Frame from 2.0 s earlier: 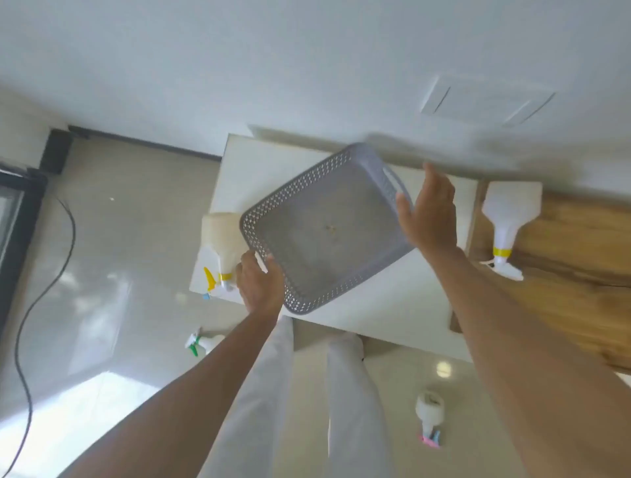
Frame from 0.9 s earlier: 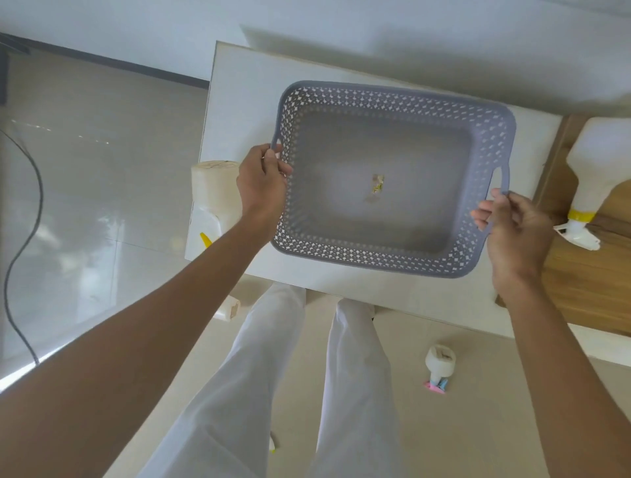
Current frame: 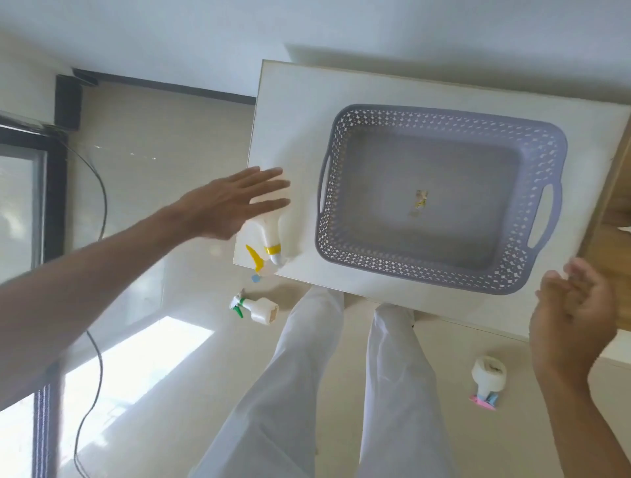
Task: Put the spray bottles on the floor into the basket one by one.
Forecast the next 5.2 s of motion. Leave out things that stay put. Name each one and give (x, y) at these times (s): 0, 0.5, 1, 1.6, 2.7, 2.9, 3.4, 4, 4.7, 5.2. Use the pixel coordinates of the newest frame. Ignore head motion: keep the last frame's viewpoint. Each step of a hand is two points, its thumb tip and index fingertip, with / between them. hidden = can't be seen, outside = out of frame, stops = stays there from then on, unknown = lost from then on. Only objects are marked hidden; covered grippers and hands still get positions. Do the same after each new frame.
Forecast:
spray bottle with blue nozzle and yellow trigger: (266, 225) (231, 209) (352, 204) (377, 154) (360, 151) stops
spray bottle with white nozzle and yellow collar: (625, 229) (625, 229) (625, 229) (625, 229) (625, 229) (625, 229) outside (608, 218) (357, 227) (357, 229)
left hand: (238, 211)/(283, 194) (217, 237)/(218, 165) (315, 197)/(349, 220) (387, 185)/(356, 145) (386, 243)/(393, 239) (572, 208)/(598, 191) outside (614, 285)/(583, 188) (365, 261)/(339, 212) (352, 254)/(334, 211)
right hand: (556, 272)/(572, 256) (499, 252)/(505, 232) (394, 159)/(386, 121) (386, 153)/(398, 131) (437, 181)/(456, 155) (613, 241)/outside outside outside (362, 244)/(372, 219) (346, 244)/(360, 220)

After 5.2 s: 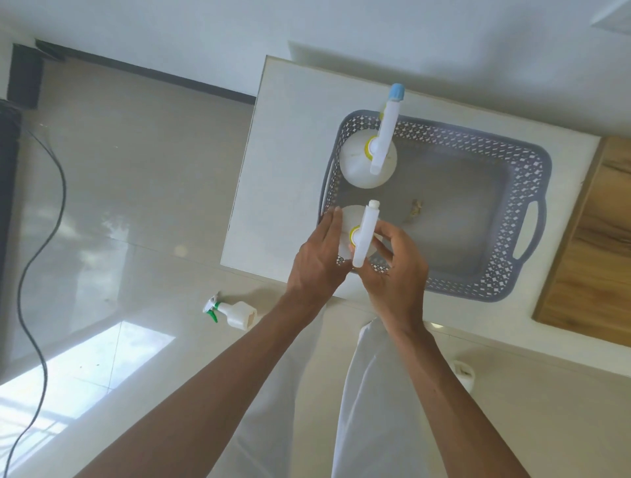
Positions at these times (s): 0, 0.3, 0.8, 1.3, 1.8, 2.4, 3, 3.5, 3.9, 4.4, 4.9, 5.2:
spray bottle with green collar and trigger: (234, 313) (234, 313) (234, 313) (223, 317) (225, 325) (156, 437) (481, 323) (452, 177) (438, 172) stops
left hand: (351, 257)/(335, 213) (314, 266)/(295, 227) (175, 365)/(170, 363) (244, 310)/(230, 314) (242, 323)/(227, 331) (195, 462)/(141, 415) (493, 387)/(430, 294) (455, 198)/(412, 174) (433, 192)/(407, 156) (441, 256)/(425, 214) (255, 441)/(251, 424) outside
right hand: (351, 247)/(368, 223) (356, 257)/(381, 227) (311, 349)/(311, 342) (256, 313)/(248, 314) (257, 319)/(251, 320) (123, 459)/(134, 414) (497, 350)/(529, 307) (466, 189)/(484, 169) (446, 176)/(462, 164) (452, 202)/(491, 179) (347, 342)/(355, 318) (182, 472)/(165, 468)

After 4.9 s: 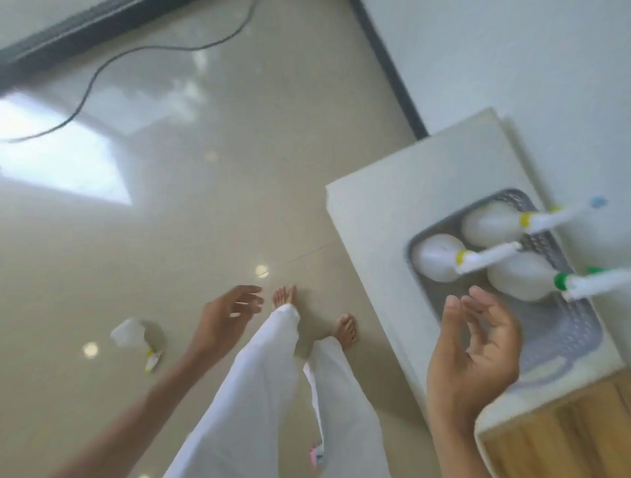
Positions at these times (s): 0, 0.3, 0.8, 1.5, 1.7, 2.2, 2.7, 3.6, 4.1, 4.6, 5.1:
spray bottle with yellow nozzle and collar: (134, 339) (134, 339) (134, 339) (139, 346) (136, 339) (11, 371) (139, 291) (475, 310) (473, 301) stops
left hand: (241, 314)/(253, 300) (132, 371)/(134, 360) (51, 421)/(55, 415) (112, 380)/(118, 376) (108, 379)/(114, 376) outside (135, 348)/(113, 270) (478, 326)/(483, 296) (468, 312)/(476, 300) (409, 412)/(419, 415) outside
right hand: (444, 299)/(459, 291) (228, 271)/(226, 256) (62, 343)/(57, 339) (146, 329)/(133, 341) (137, 342)/(122, 341) outside (31, 288)/(74, 262) (493, 319)/(512, 318) (488, 308)/(505, 310) (407, 469)/(422, 477) outside

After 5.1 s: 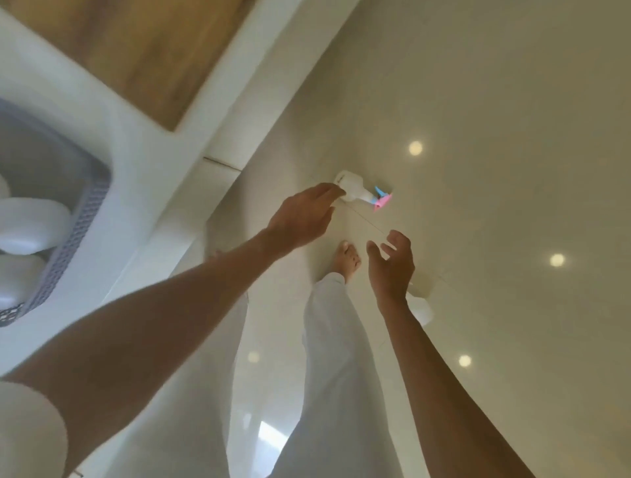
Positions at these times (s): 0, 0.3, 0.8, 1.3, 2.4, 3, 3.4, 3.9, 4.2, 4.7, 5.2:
spray bottle with pink head and blue trigger: (358, 189) (358, 189) (358, 189) (361, 182) outside outside outside outside stops
left hand: (329, 209)/(342, 191) (360, 206)/(366, 185) (350, 210)/(366, 183) (355, 204)/(358, 174) outside outside outside (34, 174)/outside (218, 258)/(213, 217) (433, 337)/(439, 312) (395, 297)/(393, 288)
right hand: (373, 245)/(391, 234) (394, 231)/(412, 225) (368, 226)/(386, 211) (377, 206)/(391, 200) outside outside outside (105, 140)/(114, 121) (342, 282)/(347, 269) (449, 358)/(455, 348) (407, 304)/(409, 293)

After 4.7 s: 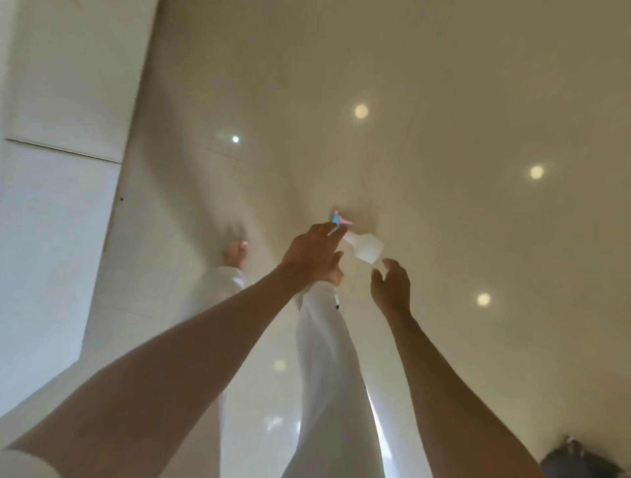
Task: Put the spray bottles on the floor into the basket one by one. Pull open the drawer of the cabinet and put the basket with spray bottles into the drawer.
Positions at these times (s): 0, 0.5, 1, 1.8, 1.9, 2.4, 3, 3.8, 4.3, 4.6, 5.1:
spray bottle with blue head and pink trigger: (361, 242) (362, 242) (355, 230) outside outside outside outside outside stops
white cabinet drawer: (54, 256) (54, 256) (54, 256) (54, 256) (54, 256) hidden hidden hidden outside outside (10, 300)
left hand: (342, 250)/(344, 224) (333, 240)/(331, 232) (335, 246)/(324, 216) outside outside outside outside outside outside outside (38, 333)/outside
right hand: (379, 271)/(387, 260) (351, 243)/(351, 232) (346, 218)/(353, 208) outside outside outside outside outside (38, 300)/outside (49, 291)/outside (61, 300)/(13, 271)

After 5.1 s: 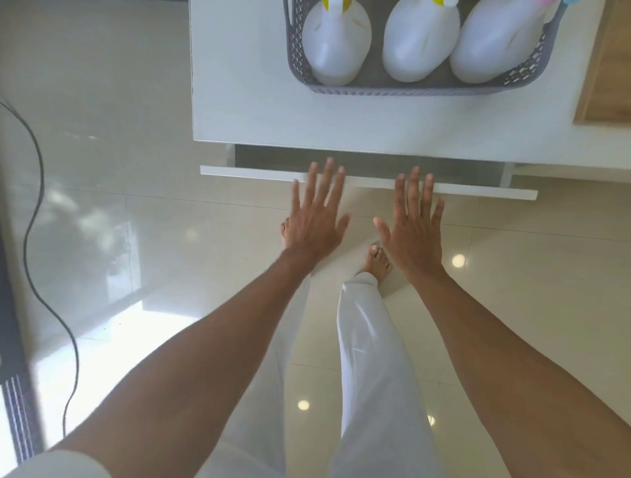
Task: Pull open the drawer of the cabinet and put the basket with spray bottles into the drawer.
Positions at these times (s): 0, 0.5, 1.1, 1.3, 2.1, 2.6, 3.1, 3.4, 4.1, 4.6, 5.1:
gray perforated basket: (419, 41) (419, 41) (419, 41) (419, 41) (419, 41) outside (410, 55) (389, 159) (358, 252) (352, 224) (350, 223)
white cabinet drawer: (369, 169) (367, 189) (362, 222) (361, 231) (367, 247) stops
left hand: (349, 213)/(336, 170) (362, 257)/(342, 213) (358, 336)/(335, 286) (355, 355)/(333, 305) (272, 6)/(263, 2) outside (273, 74)/(273, 70) (262, 169)/(276, 171) (262, 252)/(268, 245) (279, 229)/(277, 223) (286, 235)/(285, 224)
right hand: (379, 219)/(405, 177) (364, 255)/(399, 216) (358, 328)/(387, 291) (357, 347)/(385, 308) (591, 36)/(592, 36) outside (550, 46)/(540, 33) (516, 159)/(509, 146) (455, 262)/(458, 249) (416, 239)/(421, 230) (414, 239)/(415, 229)

